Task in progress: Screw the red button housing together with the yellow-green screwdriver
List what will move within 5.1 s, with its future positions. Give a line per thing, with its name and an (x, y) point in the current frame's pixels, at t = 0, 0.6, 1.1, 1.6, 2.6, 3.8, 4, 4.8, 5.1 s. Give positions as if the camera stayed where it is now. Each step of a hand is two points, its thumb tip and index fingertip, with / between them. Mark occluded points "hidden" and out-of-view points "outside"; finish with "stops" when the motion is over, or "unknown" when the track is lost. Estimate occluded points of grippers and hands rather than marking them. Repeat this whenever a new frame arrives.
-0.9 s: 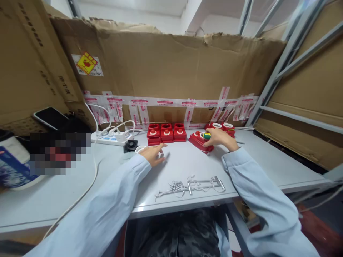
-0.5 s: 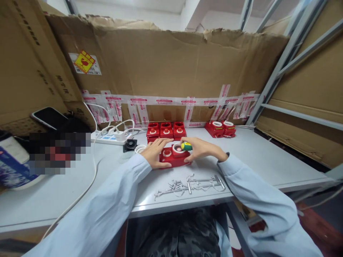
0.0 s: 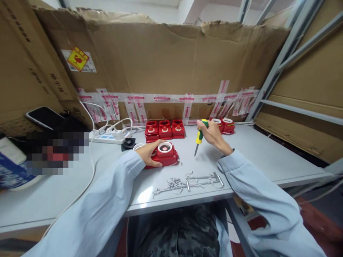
red button housing with white ring: (163, 154) (160, 152) (159, 152) (159, 152) (159, 152) (159, 152) (159, 152) (160, 152) (158, 146)
yellow-green screwdriver: (199, 138) (191, 154) (192, 153) (191, 154) (190, 155) (190, 157) (190, 155) (193, 152) (192, 148)
left hand: (161, 164)/(166, 143) (157, 163)/(162, 144) (156, 162)/(161, 144) (155, 162)/(161, 144) (156, 162)/(161, 144) (156, 162)/(161, 144) (156, 162)/(161, 144) (157, 162)/(162, 144) (158, 156)/(160, 137)
right hand: (197, 121)/(199, 129) (203, 160)/(195, 157) (201, 157)/(194, 154) (201, 158)/(193, 155) (191, 155)/(194, 160) (185, 156)/(190, 159) (187, 163)/(187, 154) (188, 159)/(190, 154) (182, 156)/(183, 155)

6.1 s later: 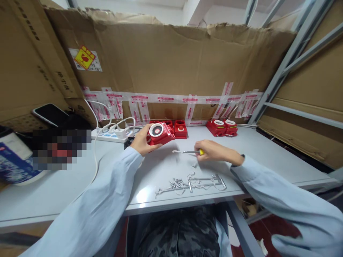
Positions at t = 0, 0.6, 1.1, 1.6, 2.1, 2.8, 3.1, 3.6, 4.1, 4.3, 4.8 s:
red button housing with white ring: (159, 133) (169, 152) (168, 156) (169, 157) (167, 156) (169, 154) (169, 155) (169, 155) (169, 155) (170, 156) (172, 156)
yellow-green screwdriver: (199, 152) (218, 168) (192, 149) (185, 150) (182, 139) (196, 136) (194, 136) (194, 137) (194, 140) (190, 137) (189, 138)
left hand: (161, 144)/(157, 126) (167, 163)/(170, 143) (173, 155)/(173, 140) (174, 153)/(176, 150) (168, 146)/(169, 145) (172, 161)/(171, 144) (171, 163)/(169, 144) (171, 162)/(170, 143) (171, 162)/(171, 142) (173, 162)/(173, 143) (175, 162)/(175, 143)
right hand: (201, 158)/(199, 157) (217, 175)/(213, 172) (187, 153)/(186, 150) (181, 156)/(178, 149) (186, 140)/(188, 136) (194, 126)/(199, 127) (191, 126)/(197, 128) (192, 127)/(199, 128) (193, 125)/(198, 128) (187, 123)/(193, 127) (185, 126)/(192, 129)

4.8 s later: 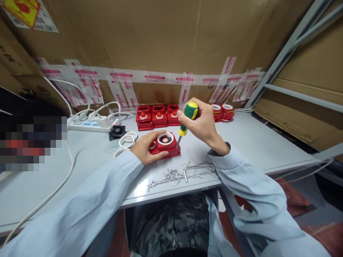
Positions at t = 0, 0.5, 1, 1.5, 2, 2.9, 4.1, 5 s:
right hand: (179, 111)/(188, 116) (171, 113)/(180, 115) (166, 112)/(176, 111) (176, 123)/(173, 118) (183, 122)/(174, 118) (184, 116)/(195, 117) (188, 113)/(184, 112) (188, 116)/(185, 113)

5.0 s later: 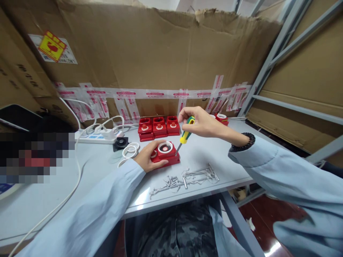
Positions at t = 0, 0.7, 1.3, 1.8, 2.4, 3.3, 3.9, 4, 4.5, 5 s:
yellow-green screwdriver: (185, 136) (186, 137) (176, 140) (180, 137) (178, 139) (179, 137) (179, 135) (179, 132) (183, 146) (181, 149)
right hand: (184, 126)/(182, 124) (185, 126)/(184, 124) (171, 137)/(167, 126) (178, 133)/(173, 127) (175, 133)/(171, 125) (178, 132)/(173, 127) (178, 133)/(174, 119) (179, 130)/(175, 115) (176, 153)/(178, 150) (174, 156)/(177, 154)

